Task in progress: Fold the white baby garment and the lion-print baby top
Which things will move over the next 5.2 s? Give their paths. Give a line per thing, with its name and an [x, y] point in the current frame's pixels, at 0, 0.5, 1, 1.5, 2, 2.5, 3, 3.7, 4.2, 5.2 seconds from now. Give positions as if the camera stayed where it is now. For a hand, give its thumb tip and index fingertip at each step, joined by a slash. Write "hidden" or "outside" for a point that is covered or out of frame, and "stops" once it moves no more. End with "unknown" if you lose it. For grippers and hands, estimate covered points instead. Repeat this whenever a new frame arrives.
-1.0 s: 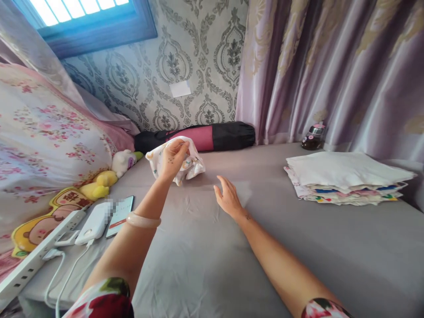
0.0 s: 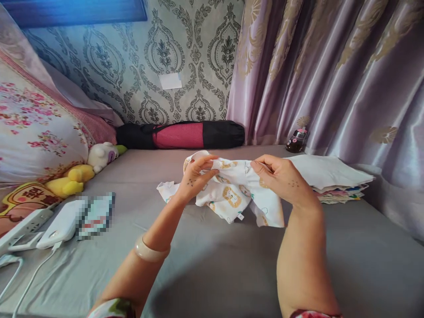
white lion-print baby top: [229, 188] [227, 195] [227, 195] [225, 194] [210, 193] [181, 233] [195, 152] [198, 161] [194, 163] [198, 169]
left hand: [219, 171]/[217, 157] [234, 177]/[234, 173] [220, 180]/[216, 164] [204, 189]/[205, 182] [171, 172]/[173, 172] [124, 164]/[133, 162] [137, 119]/[140, 119] [163, 123]/[163, 126] [168, 124]/[168, 126] [149, 130]/[155, 130]
right hand: [251, 164]/[252, 173] [241, 178]/[239, 173] [240, 172]/[238, 174] [243, 168]/[243, 169] [228, 170]/[232, 172] [233, 165]/[231, 163] [236, 120]/[239, 122] [231, 122]/[230, 128] [230, 119]/[230, 125] [237, 129]/[230, 128]

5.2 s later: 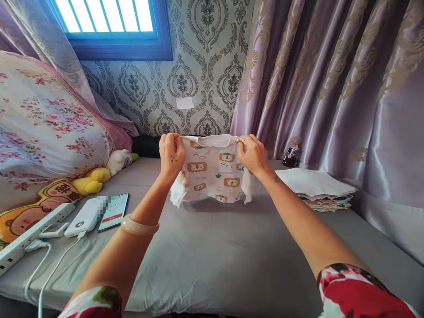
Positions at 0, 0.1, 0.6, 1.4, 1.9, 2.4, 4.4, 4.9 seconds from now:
white lion-print baby top: [211, 171] [210, 175] [210, 206] [212, 216] [210, 202] [211, 203] [209, 197] [208, 198]
left hand: [179, 140]/[182, 141] [174, 142]/[178, 143] [171, 151]/[173, 153] [196, 180]/[193, 182] [197, 172]/[194, 173] [200, 174]/[198, 173] unknown
right hand: [242, 143]/[236, 142] [243, 146]/[237, 145] [238, 153]/[235, 156] [228, 181]/[227, 182] [225, 173]/[225, 175] [221, 175]/[220, 174] [242, 198]/[244, 198] [247, 199]/[246, 191]

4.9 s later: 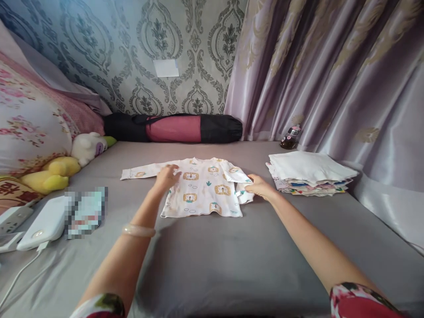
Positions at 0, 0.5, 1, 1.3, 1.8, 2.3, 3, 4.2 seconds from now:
left hand: [179, 172]/[177, 168] [202, 189]/[199, 181] [205, 189]/[204, 182] [211, 193]/[205, 181] [204, 187]/[202, 180] [181, 178]/[176, 177] [179, 181]/[174, 185] [172, 193]/[164, 192]
right hand: [245, 187]/[243, 179] [270, 194]/[257, 184] [248, 174]/[245, 172] [249, 171]/[247, 166] [235, 161]/[233, 159] [212, 168]/[215, 162] [232, 176]/[233, 180] [237, 200]/[235, 197]

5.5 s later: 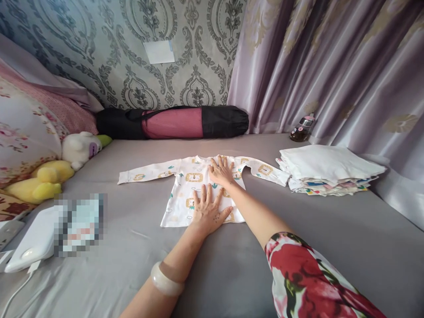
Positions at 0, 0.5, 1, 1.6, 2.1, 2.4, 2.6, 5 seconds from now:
left hand: [230, 208]/[222, 189] [229, 208]/[221, 190] [226, 205]/[220, 190] [227, 206]/[220, 190] [228, 206]/[221, 190] [227, 191]/[223, 190] [231, 169]/[235, 168] [201, 166]/[200, 163]
right hand: [210, 166]/[212, 159] [229, 167]/[223, 163] [280, 180]/[280, 174] [278, 178]/[277, 175] [271, 154]/[273, 150] [271, 143]/[270, 140] [283, 138]/[283, 137] [220, 153]/[217, 153]

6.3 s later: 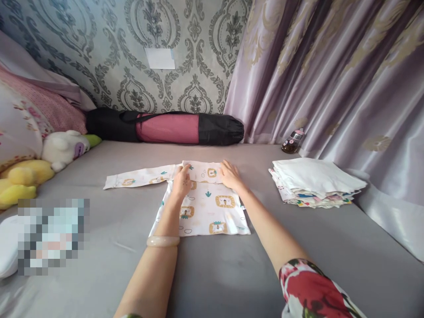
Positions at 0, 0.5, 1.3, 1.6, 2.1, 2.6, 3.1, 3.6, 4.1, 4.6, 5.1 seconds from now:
left hand: [187, 176]/[192, 166] [184, 178]/[186, 170] [182, 178]/[187, 170] [184, 175]/[185, 170] [192, 178]/[191, 172] [195, 178]/[190, 171] [190, 176]/[189, 170] unknown
right hand: [219, 169]/[218, 164] [210, 176]/[213, 168] [217, 172]/[225, 165] [217, 172]/[224, 165] [194, 173]/[193, 165] [211, 172]/[216, 164] [207, 169]/[210, 160] [178, 175]/[181, 166] [176, 171]/[173, 171] [170, 174]/[170, 171] [162, 175]/[171, 167]

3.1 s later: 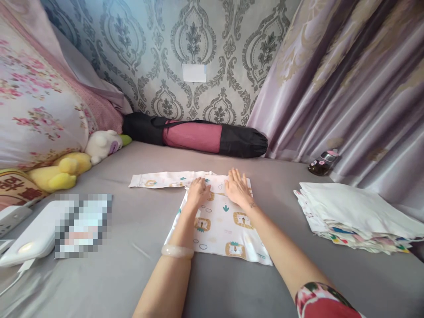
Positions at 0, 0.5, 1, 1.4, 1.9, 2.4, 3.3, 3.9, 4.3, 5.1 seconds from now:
right hand: [226, 181]/[229, 172] [196, 183]/[200, 174] [195, 179]/[192, 178] [189, 181]/[189, 177] [182, 182]/[190, 174] [244, 176]/[232, 177] [240, 181]/[239, 178] [239, 185]/[239, 181] unknown

